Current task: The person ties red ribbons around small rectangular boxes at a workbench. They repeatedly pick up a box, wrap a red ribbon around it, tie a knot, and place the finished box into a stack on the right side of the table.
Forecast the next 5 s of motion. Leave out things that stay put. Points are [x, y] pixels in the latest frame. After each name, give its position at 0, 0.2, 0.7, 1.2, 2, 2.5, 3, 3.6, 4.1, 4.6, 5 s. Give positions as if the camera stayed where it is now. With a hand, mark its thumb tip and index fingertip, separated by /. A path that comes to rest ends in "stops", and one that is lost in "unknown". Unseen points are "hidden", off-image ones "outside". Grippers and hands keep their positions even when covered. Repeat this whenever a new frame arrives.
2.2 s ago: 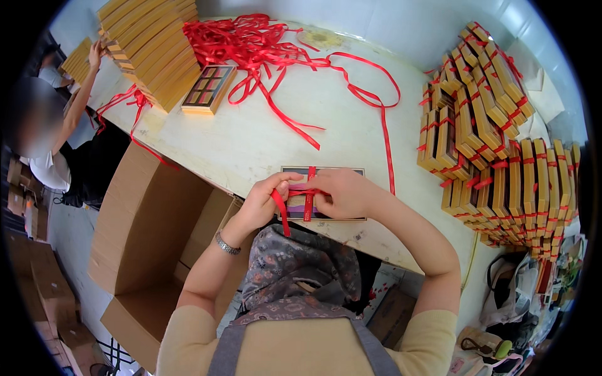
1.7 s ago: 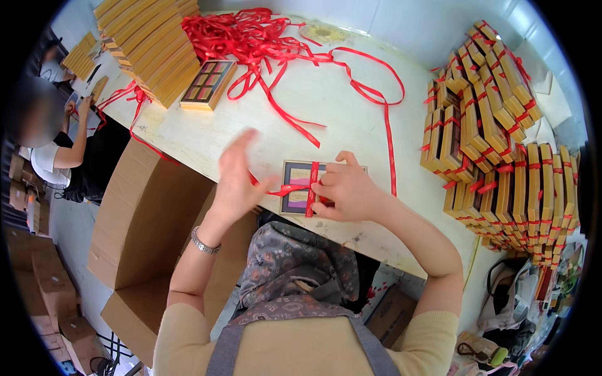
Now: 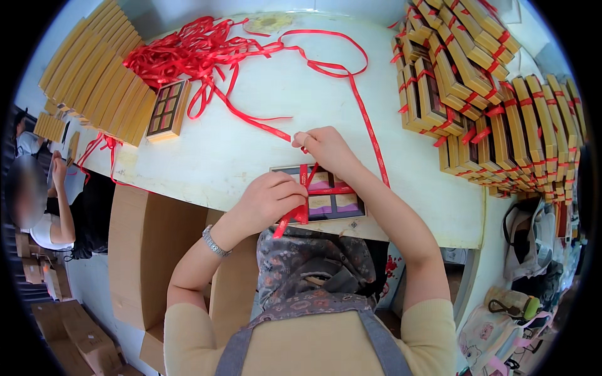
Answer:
red satin ribbon: [305, 189] [309, 197] [304, 190] [318, 189] [305, 188] [311, 189] [310, 188] [313, 190] [309, 193] [306, 198] [305, 199]
left hand: [295, 202]/[300, 199] [300, 201]/[305, 184] [307, 193]/[304, 185] [313, 191]/[311, 182] [303, 194]/[293, 182] [299, 193]/[298, 179] [298, 187]/[299, 183] [302, 197]/[301, 182] [291, 178]/[286, 185] [262, 190]/[268, 197] [271, 207]/[272, 215]
right hand: [302, 139]/[300, 147] [303, 126]/[298, 139] [297, 266]/[306, 257] [327, 189]/[330, 184] [311, 191]/[311, 183] [316, 186]/[317, 184] [314, 187]/[312, 180] [320, 185]/[326, 180] [320, 179]/[321, 178] [324, 213]/[316, 196] [317, 235]/[316, 199]

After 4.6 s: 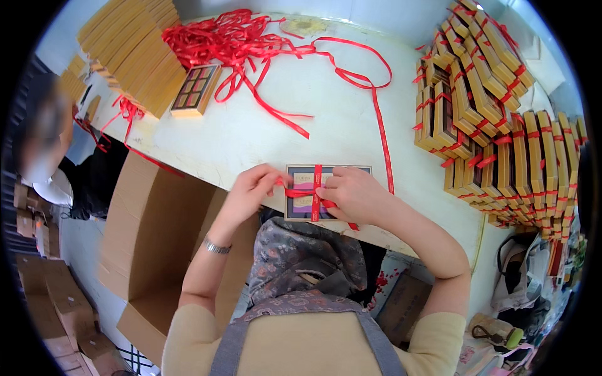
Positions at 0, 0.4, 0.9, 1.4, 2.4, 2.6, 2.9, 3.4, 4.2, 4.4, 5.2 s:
red satin ribbon: [314, 193] [313, 194] [317, 196] [316, 194] [323, 184] [327, 187] [325, 186] [323, 190] stops
left hand: [274, 178]/[278, 186] [280, 196]/[279, 204] [298, 215]/[304, 209] [309, 201]/[308, 194] [310, 199]/[315, 195] [318, 196]/[318, 176] [316, 191]/[319, 178] [313, 192]/[319, 184] [312, 195]/[306, 184] [311, 193]/[309, 183] [310, 186]/[309, 181]
right hand: [329, 210]/[324, 194] [319, 229]/[324, 195] [316, 199]/[328, 199] [318, 196]/[328, 199] [342, 140]/[340, 140] [344, 129]/[337, 129] [273, 261]/[268, 253] [323, 205]/[329, 202] [323, 186]/[323, 181] [325, 186]/[325, 180] [326, 182]/[336, 187]

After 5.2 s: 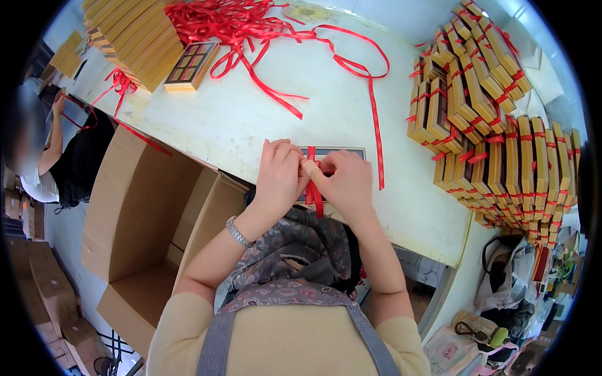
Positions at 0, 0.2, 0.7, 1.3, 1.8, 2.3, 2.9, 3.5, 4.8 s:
gold gift box with window lid: [322, 176] [318, 176] [315, 174] [336, 161] [523, 64] [515, 62] stops
red satin ribbon: [311, 169] [310, 169] [309, 169] [333, 155] [528, 42] [523, 37] [523, 37] [523, 37] hidden
gold gift box with window lid: [191, 66] [191, 66] [191, 66] [191, 66] [244, 113] [285, 144] [285, 144] [285, 144] [308, 269]
red satin ribbon: [361, 69] [361, 69] [361, 69] [361, 69] [361, 69] [313, 129] [376, 247] [314, 95] [313, 275]
left hand: [301, 167]/[301, 162] [283, 166]/[283, 160] [293, 165]/[285, 167] [219, 100]/[209, 77] [263, 151]/[261, 121] [330, 236]/[348, 208] [207, 251]/[207, 244] [247, 149]/[255, 154] [283, 271]/[293, 248]
right hand: [318, 164]/[328, 170] [324, 163]/[332, 168] [324, 165]/[332, 168] [353, 200]/[349, 148] [514, 37]/[534, 49] [370, 232]/[366, 230] [558, 197]/[556, 195] [359, 25]/[361, 27] [344, 275]/[350, 277]

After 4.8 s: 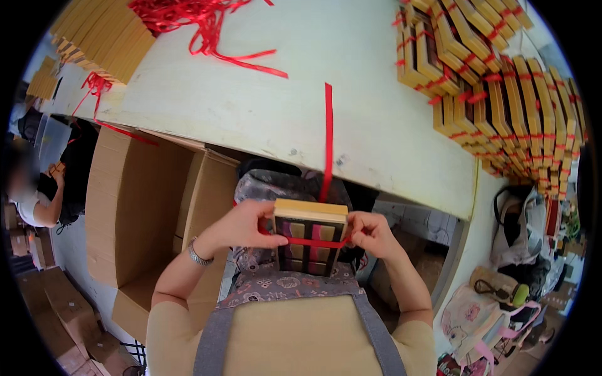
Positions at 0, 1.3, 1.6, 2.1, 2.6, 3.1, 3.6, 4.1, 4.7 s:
gold gift box with window lid: [309, 235] [284, 287] [281, 286] [281, 287] [284, 280] [286, 276] [285, 276] [241, 247] [294, 110]
red satin ribbon: [318, 243] [286, 261] [289, 250] [286, 247] [276, 242] [280, 245] [280, 246] [266, 240] [284, 117]
left hand: [283, 241]/[291, 215] [287, 272]/[290, 263] [292, 268]/[285, 243] [289, 263]/[288, 260] [277, 262]/[272, 256] [277, 226]/[276, 229] [271, 287]/[270, 271] [230, 252]/[224, 205] [241, 109]/[234, 105]
right hand: [350, 238]/[357, 239] [301, 268]/[298, 262] [297, 265]/[280, 258] [296, 259]/[293, 253] [285, 258]/[281, 255] [287, 256]/[285, 253] [284, 256]/[277, 251] [292, 220]/[285, 219] [329, 112]/[319, 106]

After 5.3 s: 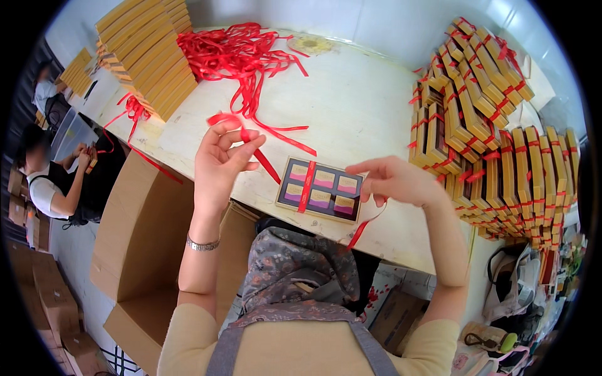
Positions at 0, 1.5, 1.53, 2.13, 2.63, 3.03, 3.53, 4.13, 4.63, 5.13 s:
gold gift box with window lid: [320, 191] [320, 191] [320, 191] [320, 191] [321, 205] [321, 204] [323, 207] [330, 197] [321, 196] [319, 206]
red satin ribbon: [307, 186] [298, 182] [297, 178] [292, 188] [306, 202] [307, 210] [307, 215] [310, 212] [315, 210] [317, 207]
left hand: [246, 139]/[237, 126] [286, 174]/[287, 169] [284, 174]/[284, 170] [270, 178]/[278, 181] [293, 196]/[301, 194] [268, 184]/[251, 159] [302, 236]/[297, 235] [307, 213]/[307, 206] [314, 214]/[310, 207] [321, 206]/[315, 189]
right hand: [362, 183]/[346, 172] [304, 169]/[295, 172] [305, 168]/[296, 171] [329, 132]/[319, 140] [332, 211]/[323, 206] [327, 224]/[329, 216] [314, 226]/[323, 212] [313, 214]/[318, 206] [314, 153]/[303, 155] [313, 168]/[304, 158]

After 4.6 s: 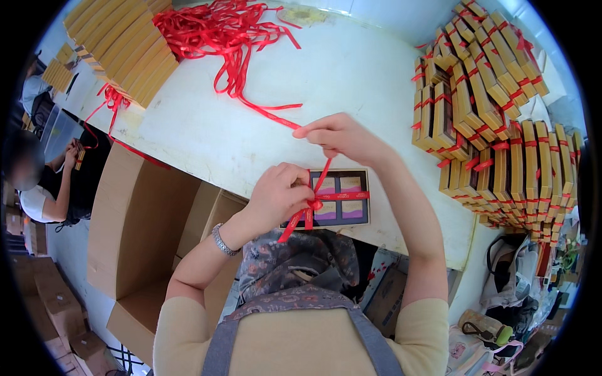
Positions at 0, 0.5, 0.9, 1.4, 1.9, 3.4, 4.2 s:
left hand: [311, 204]/[308, 196] [319, 195]/[313, 176] [314, 195]/[311, 186] [310, 196]/[308, 187] [309, 197]/[303, 189] [293, 182]/[287, 181] [303, 189]/[295, 178]
right hand: [311, 136]/[298, 138] [310, 155]/[299, 143] [313, 227]/[318, 221] [319, 195]/[314, 184] [321, 190]/[320, 186] [324, 186]/[332, 187] [338, 188]/[344, 192]

